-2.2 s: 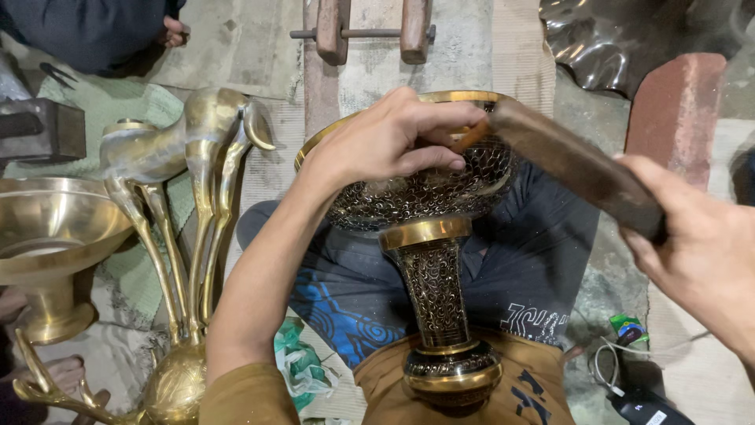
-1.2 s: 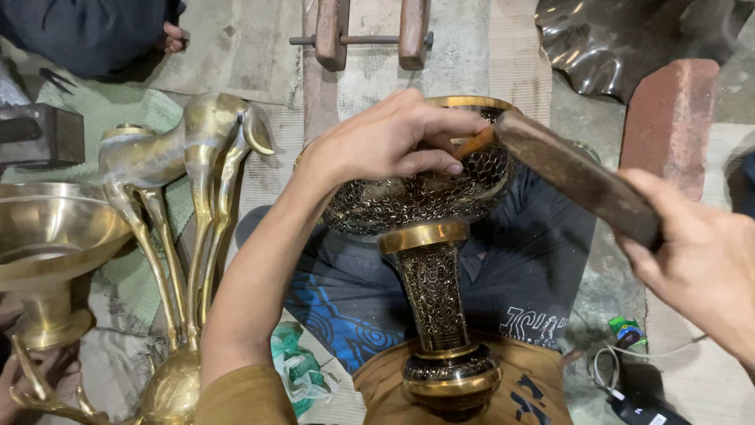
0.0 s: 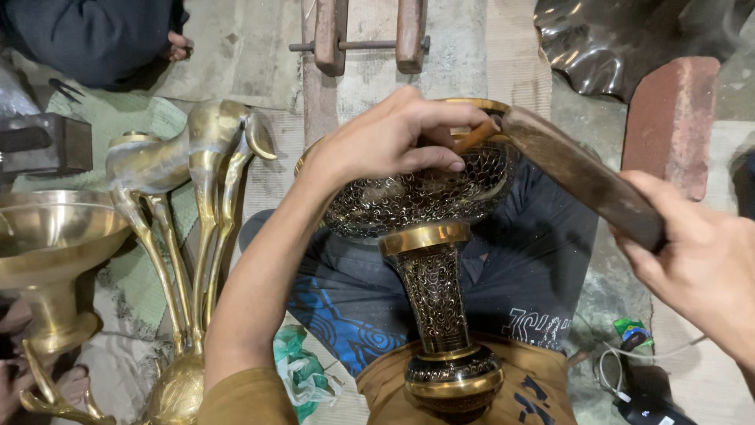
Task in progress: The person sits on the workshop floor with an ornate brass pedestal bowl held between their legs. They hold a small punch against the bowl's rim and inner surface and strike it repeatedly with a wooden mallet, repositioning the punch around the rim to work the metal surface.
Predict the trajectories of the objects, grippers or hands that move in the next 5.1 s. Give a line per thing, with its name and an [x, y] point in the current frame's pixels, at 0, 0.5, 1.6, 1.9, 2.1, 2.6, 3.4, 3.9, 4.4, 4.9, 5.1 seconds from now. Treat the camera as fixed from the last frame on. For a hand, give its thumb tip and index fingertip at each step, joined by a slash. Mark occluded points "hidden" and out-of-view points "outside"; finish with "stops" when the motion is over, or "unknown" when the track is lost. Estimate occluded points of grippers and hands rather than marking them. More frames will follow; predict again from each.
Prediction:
wooden mallet stick: [584, 177] [600, 198] [593, 167] [587, 162] [600, 164] [574, 168] [572, 173] [603, 146] [547, 194] [545, 190] [547, 186]
small orange-handled punch: [475, 136] [475, 137] [459, 131] [459, 130] [462, 131] [465, 131] [463, 123] [463, 122] [458, 118] [430, 124] [433, 122]
left hand: [462, 165]/[493, 119] [460, 169]/[490, 125] [448, 157]/[468, 112] [448, 157]/[475, 110] [448, 157]/[477, 112] [452, 157]/[483, 114] [450, 150]/[481, 111] [446, 151]/[476, 106] [454, 150]/[472, 98] [441, 149]/[444, 111] [443, 148]/[451, 100]
right hand: [617, 236]/[628, 185] [613, 223]/[641, 168] [598, 211]/[623, 144] [603, 212]/[619, 152] [607, 210]/[623, 154] [609, 210]/[627, 154] [614, 220]/[617, 167] [615, 201]/[643, 141] [575, 246]/[588, 184] [584, 250]/[582, 185] [605, 236]/[587, 172]

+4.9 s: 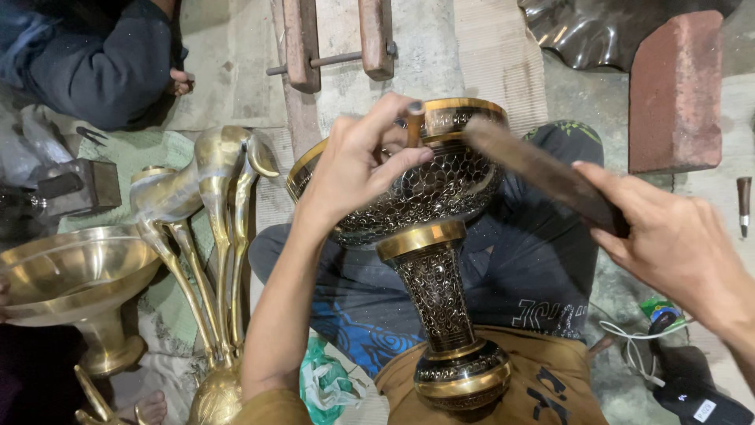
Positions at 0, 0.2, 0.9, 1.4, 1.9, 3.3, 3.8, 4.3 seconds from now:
wooden mallet stick: [546, 175] [548, 170] [551, 116] [577, 71] [554, 113] [662, 76] [543, 148] [548, 108]
small orange-handled punch: [414, 125] [415, 123] [420, 122] [421, 119] [424, 119] [446, 111] [405, 147] [406, 140]
left hand: [428, 148]/[426, 111] [429, 147]/[429, 100] [430, 147]/[428, 97] [433, 148]/[425, 98] [432, 146]/[432, 99] [439, 143]/[447, 100] [420, 166]/[410, 125] [411, 162]/[409, 115]
right hand: [594, 232]/[583, 165] [615, 215]/[588, 151] [640, 162]/[604, 81] [633, 158]/[609, 71] [630, 160]/[603, 82] [637, 146]/[645, 66] [614, 186]/[585, 132] [654, 155]/[610, 83]

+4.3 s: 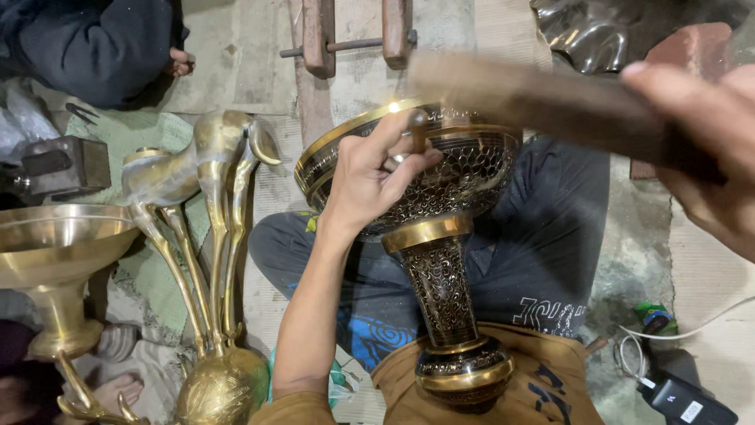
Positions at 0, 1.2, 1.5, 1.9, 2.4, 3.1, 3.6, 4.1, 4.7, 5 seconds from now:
wooden mallet stick: [560, 109] [563, 116] [557, 130] [556, 130] [668, 65] [532, 154] [501, 149] [515, 159] [518, 158] [504, 144]
small orange-handled punch: [418, 132] [422, 132] [423, 135] [424, 137] [424, 116] [395, 170] hidden hidden hidden hidden
left hand: [420, 155]/[423, 107] [425, 156]/[429, 107] [425, 155]/[424, 107] [431, 156]/[435, 112] [431, 145]/[436, 100] [420, 171]/[401, 153] [414, 175]/[395, 170] [406, 182]/[397, 168] [408, 181]/[401, 168] [419, 173]/[403, 173]
right hand: [661, 160]/[625, 86] [654, 165]/[615, 87] [649, 165]/[618, 89] [642, 158]/[623, 77] [664, 152]/[675, 55] [618, 189]/[583, 129] [634, 158]/[580, 106] [630, 160]/[573, 109] [630, 154]/[581, 107] [635, 147]/[582, 111]

